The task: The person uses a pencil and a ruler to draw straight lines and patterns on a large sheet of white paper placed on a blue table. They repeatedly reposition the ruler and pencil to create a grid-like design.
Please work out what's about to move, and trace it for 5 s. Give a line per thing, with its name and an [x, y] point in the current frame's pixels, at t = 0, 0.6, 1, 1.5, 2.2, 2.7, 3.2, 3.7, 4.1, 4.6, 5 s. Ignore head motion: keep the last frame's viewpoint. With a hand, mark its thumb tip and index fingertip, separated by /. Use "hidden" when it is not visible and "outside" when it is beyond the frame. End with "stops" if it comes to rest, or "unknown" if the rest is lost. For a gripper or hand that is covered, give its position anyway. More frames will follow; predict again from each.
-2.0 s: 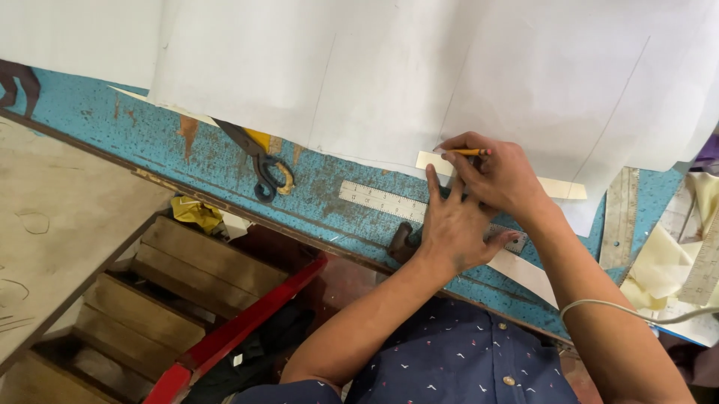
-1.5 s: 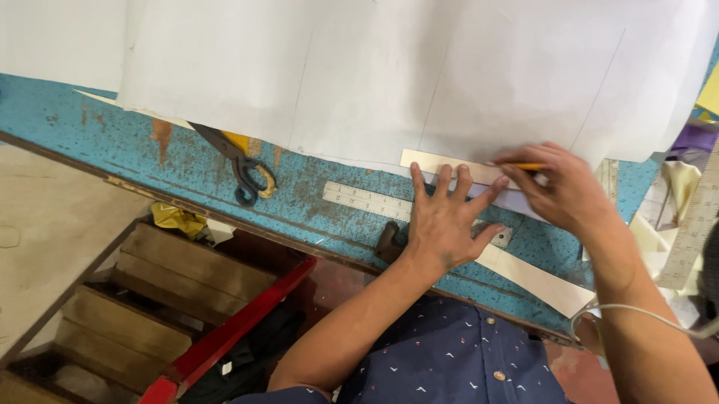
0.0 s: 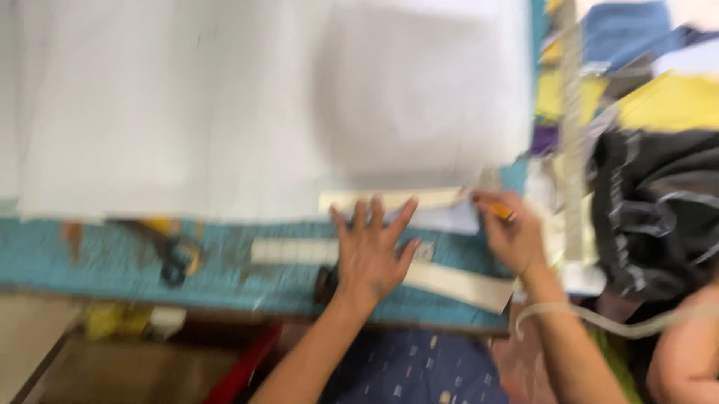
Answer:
yellow pencil: [494, 206] [486, 230] [424, 225] [413, 217] [469, 216] [527, 212] [534, 185] outside hidden hidden hidden
left hand: [416, 243]/[414, 201] [407, 233]/[414, 201] [417, 198]/[410, 191] [420, 186]/[398, 183] [411, 206]/[413, 202] [409, 201]/[419, 194] [412, 223]/[415, 197] [415, 231]/[412, 202] [409, 228]/[403, 199] [409, 226]/[401, 197] [399, 226]/[396, 196]
right hand: [484, 204]/[476, 199] [474, 228]/[468, 218] [411, 227]/[404, 220] [401, 220]/[397, 211] [461, 220]/[448, 213] [513, 207]/[504, 199] [523, 188]/[513, 179] outside unknown

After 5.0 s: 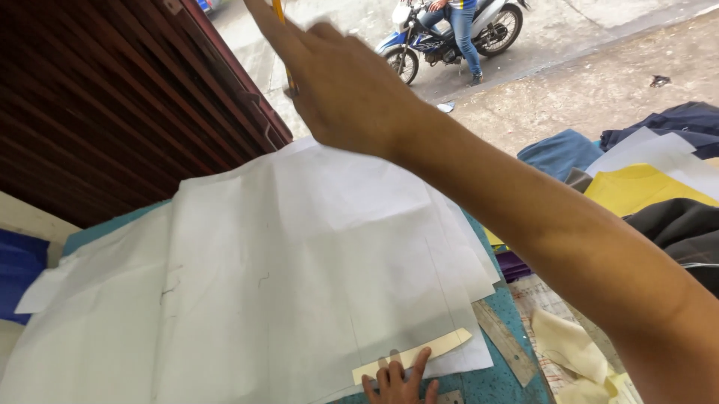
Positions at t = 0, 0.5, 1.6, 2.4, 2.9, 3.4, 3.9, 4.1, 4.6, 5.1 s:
yellow pencil: [282, 25] [463, 290] [474, 338] [462, 164] [304, 81] [358, 106] [474, 281] [499, 314] [494, 335] [500, 324]
left hand: [436, 375]/[424, 346] [442, 383]/[432, 350] [467, 367]/[458, 337] [471, 372]/[456, 337] [470, 371]/[455, 341] [469, 369]/[452, 339] [471, 372]/[455, 335] [471, 368]/[456, 333] [458, 365]/[456, 331] [458, 368]/[455, 333]
right hand: [300, 91]/[252, 2] [452, 302]/[438, 293] [472, 345]/[459, 334] [433, 213]/[446, 140] [300, 158]/[267, 14] [359, 188]/[327, 69] [465, 286]/[450, 285] [497, 310]/[485, 316] [484, 337]/[474, 334] [489, 321]/[485, 323]

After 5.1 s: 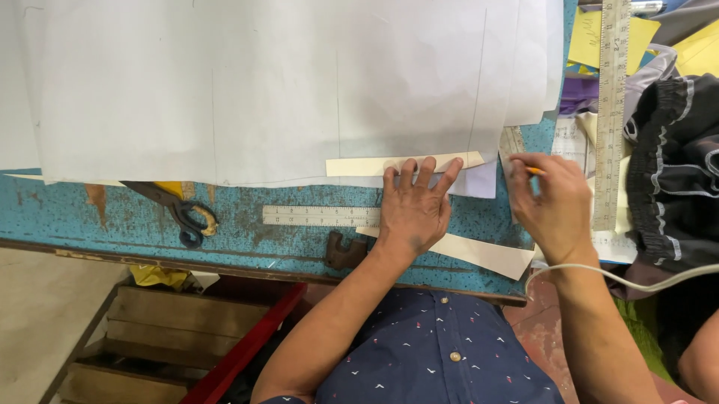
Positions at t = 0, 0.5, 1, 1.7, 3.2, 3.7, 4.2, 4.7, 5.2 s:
yellow pencil: [528, 168] [552, 187] [445, 190] [374, 157] [441, 199] [385, 166] [388, 166] [394, 167] [395, 166]
narrow cream curved template strip: [404, 165] [410, 166] [375, 191] [310, 168] [296, 185] [302, 176] [303, 170] [308, 171] [309, 171]
left hand: [444, 197]/[459, 162] [448, 181]/[445, 156] [359, 132]/[337, 102] [269, 160]/[249, 150] [255, 169]/[236, 163] [257, 175]/[229, 165] [260, 169]/[229, 161] stops
right hand: [515, 162]/[508, 162] [552, 174]/[533, 183] [434, 208]/[432, 189] [376, 164]/[374, 155] [433, 207]/[438, 201] [378, 173]/[379, 161] [373, 166]/[380, 158] [378, 166]/[387, 158] [380, 166]/[389, 159]

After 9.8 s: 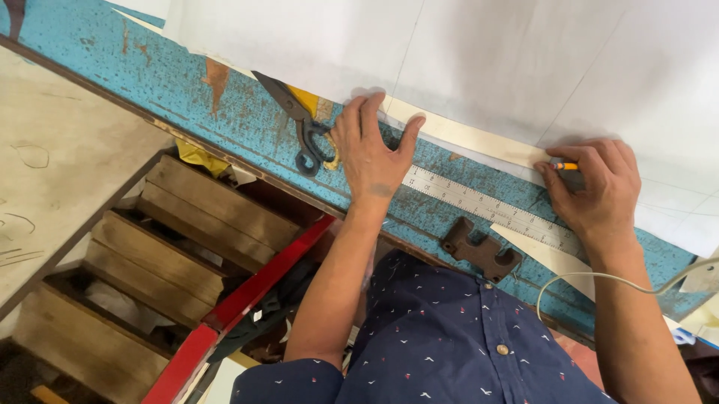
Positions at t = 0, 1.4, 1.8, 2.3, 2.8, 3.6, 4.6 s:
yellow pencil: [565, 166] [569, 156] [443, 69] [428, 77] [426, 71] [395, 70] [554, 209]
narrow cream curved template strip: [463, 135] [460, 137] [451, 131] [450, 133] [454, 134] [444, 140] [469, 132]
left hand: [423, 120]/[383, 94] [446, 135]/[398, 109] [446, 130]/[397, 107] [442, 132]/[378, 102] [446, 132]/[394, 108] [444, 134]/[390, 106] [463, 130]/[407, 102]
right hand: [545, 157]/[557, 153] [564, 149]/[552, 146] [430, 67]/[418, 82] [410, 75]/[401, 73] [406, 71]/[400, 75] [384, 79]/[392, 95] [529, 209]/[538, 187]

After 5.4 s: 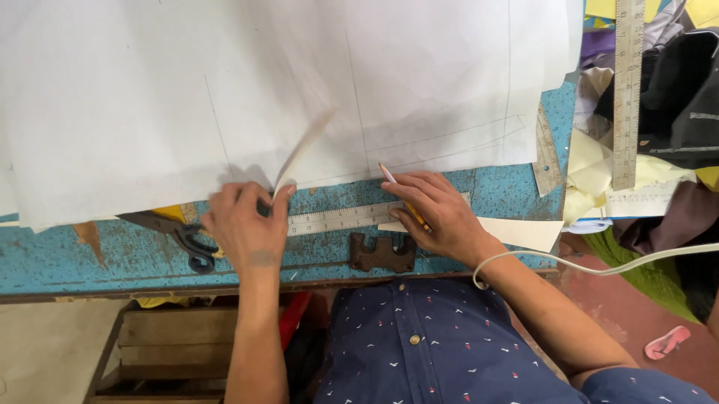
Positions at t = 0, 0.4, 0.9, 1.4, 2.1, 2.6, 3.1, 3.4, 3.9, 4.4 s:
yellow pencil: [406, 199] [426, 237] [547, 143] [532, 139] [536, 137] [577, 148] [387, 160] [364, 167] [379, 162] [388, 161]
narrow cream curved template strip: [299, 149] [365, 161] [461, 137] [456, 137] [456, 137] [463, 135] [296, 170] [297, 172] [297, 181] [300, 181]
left hand: [296, 185]/[269, 206] [369, 180]/[379, 199] [430, 156]/[423, 132] [424, 153]/[421, 133] [425, 152]/[422, 132] [404, 151]/[403, 151] [267, 189]/[255, 166] [281, 195]/[257, 171] [257, 191]/[227, 185] [259, 192]/[227, 185]
right hand: [390, 211]/[383, 186] [416, 243]/[404, 222] [513, 135]/[545, 119] [518, 127]/[523, 119] [525, 126]/[523, 117] [554, 129]/[548, 114] [379, 155]/[364, 160] [360, 164]/[345, 164] [368, 167]/[351, 163] [376, 165]/[361, 159]

